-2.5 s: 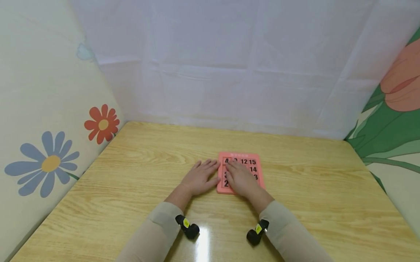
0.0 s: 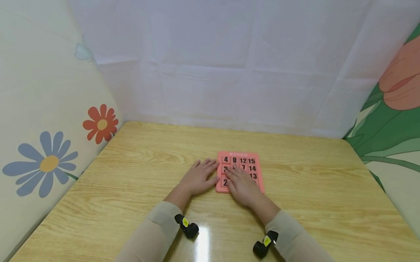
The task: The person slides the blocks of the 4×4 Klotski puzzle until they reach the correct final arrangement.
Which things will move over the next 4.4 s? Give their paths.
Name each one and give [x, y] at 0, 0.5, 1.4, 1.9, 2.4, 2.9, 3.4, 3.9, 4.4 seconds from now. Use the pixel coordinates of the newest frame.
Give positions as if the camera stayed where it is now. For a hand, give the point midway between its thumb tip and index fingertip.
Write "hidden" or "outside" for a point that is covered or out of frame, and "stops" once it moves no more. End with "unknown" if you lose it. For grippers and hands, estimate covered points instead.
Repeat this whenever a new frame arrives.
pink number 2 tile: [225, 183] [225, 183] [225, 183] [226, 183] [226, 182] [226, 178] [226, 175] stops
right hand: [212, 174] [212, 172] [214, 183] [214, 191] [212, 189] unknown

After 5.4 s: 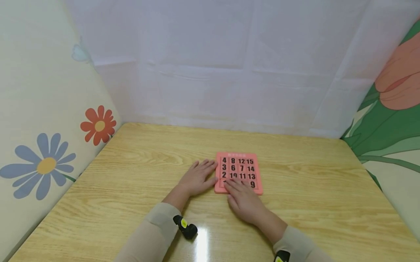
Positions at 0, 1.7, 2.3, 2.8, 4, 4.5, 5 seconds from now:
pink number 5 tile: [243, 184] [241, 184] [235, 184] stops
pink number 9 tile: [253, 185] [253, 185] [253, 185] [253, 185] [252, 184] [245, 185] [243, 184]
right hand: [212, 189] [226, 190] [220, 190] [219, 190] [233, 189] [227, 190] [225, 188]

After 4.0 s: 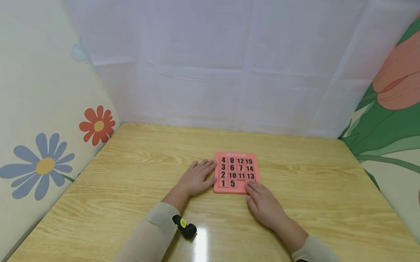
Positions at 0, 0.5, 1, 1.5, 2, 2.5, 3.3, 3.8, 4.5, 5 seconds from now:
pink number 9 tile: [251, 184] [244, 185] stops
pink number 13 tile: [250, 176] [250, 176] [250, 176] [251, 176] [250, 177] [250, 179] [251, 184] [251, 185] hidden hidden
right hand: [232, 189] [226, 189] [224, 188] [233, 178] [234, 180] [234, 181] [235, 188] [236, 184] unknown

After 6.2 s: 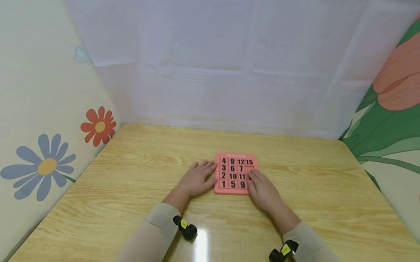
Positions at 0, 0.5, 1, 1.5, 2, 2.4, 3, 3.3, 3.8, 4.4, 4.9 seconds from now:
pink number 12 tile: [241, 162] [241, 162] [241, 162] [241, 162] [241, 162] [241, 162] [241, 162] [241, 162] [245, 162] [249, 163] [249, 162]
right hand: [234, 175] [232, 163] [231, 165] [231, 168] [232, 170] [233, 170] [222, 165] [221, 165] [226, 165] [230, 166] [223, 166]

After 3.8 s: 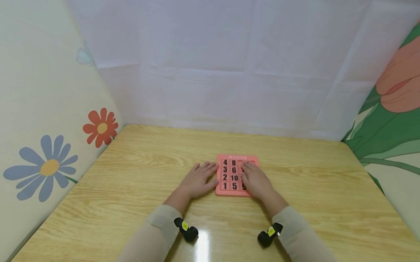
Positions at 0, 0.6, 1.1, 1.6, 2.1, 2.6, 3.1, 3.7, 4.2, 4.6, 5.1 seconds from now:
pink number 8 tile: [234, 163] [234, 163] [234, 163] [234, 163] [237, 163] [241, 163] stops
right hand: [228, 167] [231, 167] [224, 167] [215, 166] [217, 167] [222, 167] [224, 167] [213, 166] unknown

